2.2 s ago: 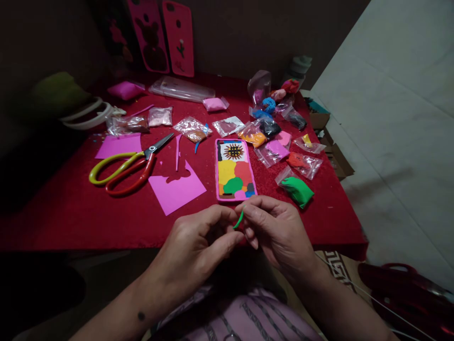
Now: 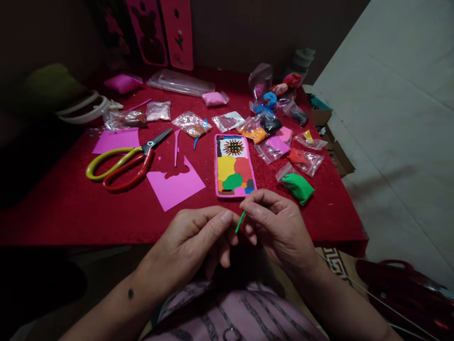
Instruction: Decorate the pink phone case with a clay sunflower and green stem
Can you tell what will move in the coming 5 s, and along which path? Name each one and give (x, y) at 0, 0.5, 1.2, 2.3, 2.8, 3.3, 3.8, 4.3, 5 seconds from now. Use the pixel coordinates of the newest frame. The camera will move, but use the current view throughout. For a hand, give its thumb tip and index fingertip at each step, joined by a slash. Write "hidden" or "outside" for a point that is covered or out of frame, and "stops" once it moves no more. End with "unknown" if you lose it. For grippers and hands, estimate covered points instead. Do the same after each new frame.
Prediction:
left hand: (237, 210)/(239, 242) (249, 221)/(246, 234) (242, 213)/(240, 239) (244, 224)/(247, 240) (244, 227)/(247, 242) (245, 222)/(243, 243) (248, 228)/(250, 239) (247, 234)/(250, 240) (244, 227)/(250, 238)

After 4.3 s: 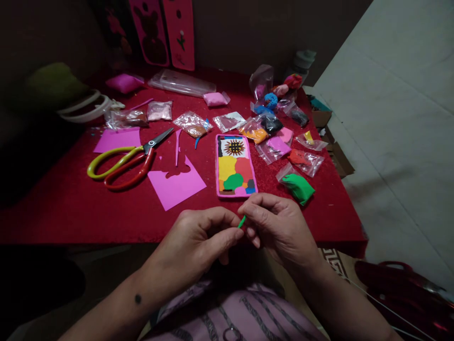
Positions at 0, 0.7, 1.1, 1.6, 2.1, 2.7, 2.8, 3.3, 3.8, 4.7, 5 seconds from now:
left hand: (248, 234)/(251, 240) (245, 227)/(251, 238) (244, 233)/(244, 242) (245, 225)/(245, 220) (234, 220)/(239, 215) (240, 229)/(240, 209) (245, 235)/(244, 211) (237, 224)/(242, 225) (237, 222)/(243, 225) (234, 223)/(238, 221) (239, 225)/(243, 219)
right hand: (240, 203)/(241, 216) (241, 202)/(242, 213) (246, 199)/(246, 209) (247, 199)/(245, 207) (249, 206)/(242, 203) (241, 212)/(242, 207) (239, 215)/(242, 208) (245, 206)/(244, 211) (240, 221)/(243, 214) (241, 215)/(241, 213) (241, 214)/(242, 211)

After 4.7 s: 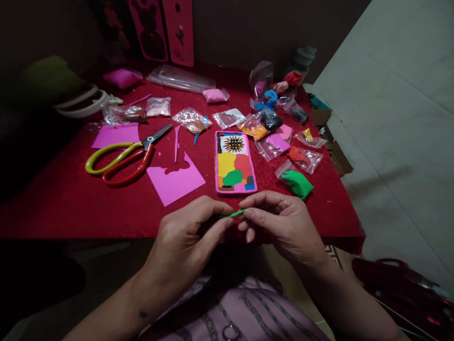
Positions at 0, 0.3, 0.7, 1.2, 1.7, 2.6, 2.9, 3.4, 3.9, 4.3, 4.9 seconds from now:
green clay strip: (236, 214) (238, 215) (239, 200) (245, 181) (233, 149) (232, 151) (233, 151) (232, 152) (232, 152) (232, 152) (231, 157)
left hand: (233, 218)/(237, 215) (238, 220)/(242, 214) (241, 211)/(237, 194) (237, 188)/(242, 187) (231, 150)/(229, 156) (229, 150)/(223, 160) (229, 152)/(224, 161) (229, 153)/(224, 162) (229, 153)/(224, 163) (230, 152)/(225, 163) (226, 158)/(222, 160)
right hand: (240, 209)/(239, 208) (240, 208)/(241, 206) (243, 192)/(244, 192) (243, 176)/(245, 178) (258, 154)/(251, 157) (261, 162)/(254, 170) (260, 162)/(253, 170) (261, 162)/(255, 170) (261, 163)/(255, 171) (261, 162)/(253, 171) (262, 159)/(254, 167)

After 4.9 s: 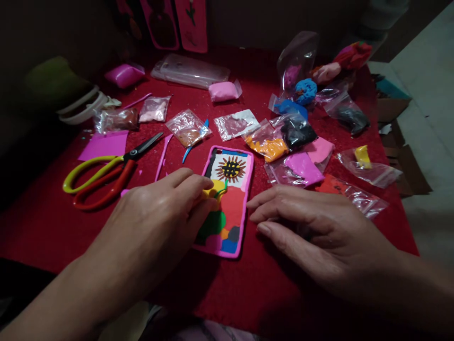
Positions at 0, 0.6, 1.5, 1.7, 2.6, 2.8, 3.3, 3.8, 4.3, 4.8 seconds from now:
green clay strip: (222, 191) (221, 191) (218, 193) (214, 196) (215, 197) (216, 196) (221, 194) (216, 195) (212, 199) (216, 197)
left hand: (212, 197)/(210, 194) (207, 198)/(206, 204) (204, 202)/(202, 209) (203, 201)/(201, 208) (200, 200)/(198, 209) (201, 201)/(197, 212) (203, 207)/(208, 212) (192, 190)/(198, 198) (203, 199)/(197, 211) (201, 200)/(200, 204)
right hand: (262, 219)/(248, 229) (243, 197)/(226, 202) (243, 201)/(211, 188) (235, 207)/(198, 188) (241, 203)/(202, 188) (247, 203)/(208, 186) (249, 201)/(214, 181) (246, 196)/(218, 179) (234, 207)/(203, 190) (243, 200)/(208, 183)

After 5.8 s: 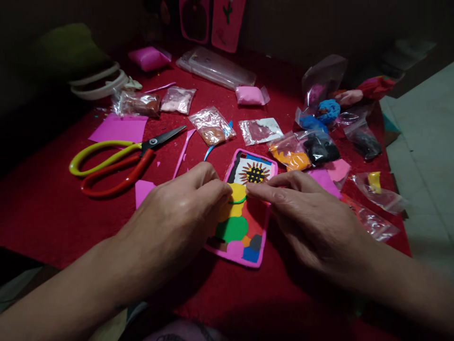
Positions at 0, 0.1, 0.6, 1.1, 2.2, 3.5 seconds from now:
pink phone case with clay sunflower: (243, 208) (243, 208) (243, 208) (243, 208) (256, 213) (291, 214)
blue sculpting tool: (214, 144) (214, 144) (214, 144) (214, 144) (214, 144) (233, 121)
left hand: (222, 200)/(227, 198) (222, 201)/(226, 200) (221, 199)/(223, 203) (224, 192)/(226, 181) (225, 207)/(224, 172) (226, 141)/(219, 151)
right hand: (278, 207)/(244, 191) (277, 208)/(243, 190) (279, 205)/(247, 184) (294, 190)/(269, 168) (285, 185)/(284, 180) (319, 176)/(304, 160)

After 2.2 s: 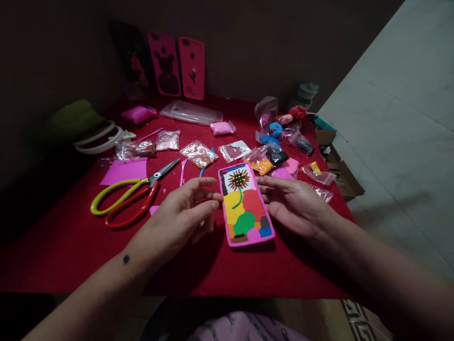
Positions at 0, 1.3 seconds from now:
pink phone case with clay sunflower: (245, 204) (264, 197)
blue sculpting tool: (204, 166) (216, 149)
left hand: (224, 200)/(217, 183) (215, 163)/(211, 170)
right hand: (257, 182)/(254, 178) (273, 171)/(261, 164)

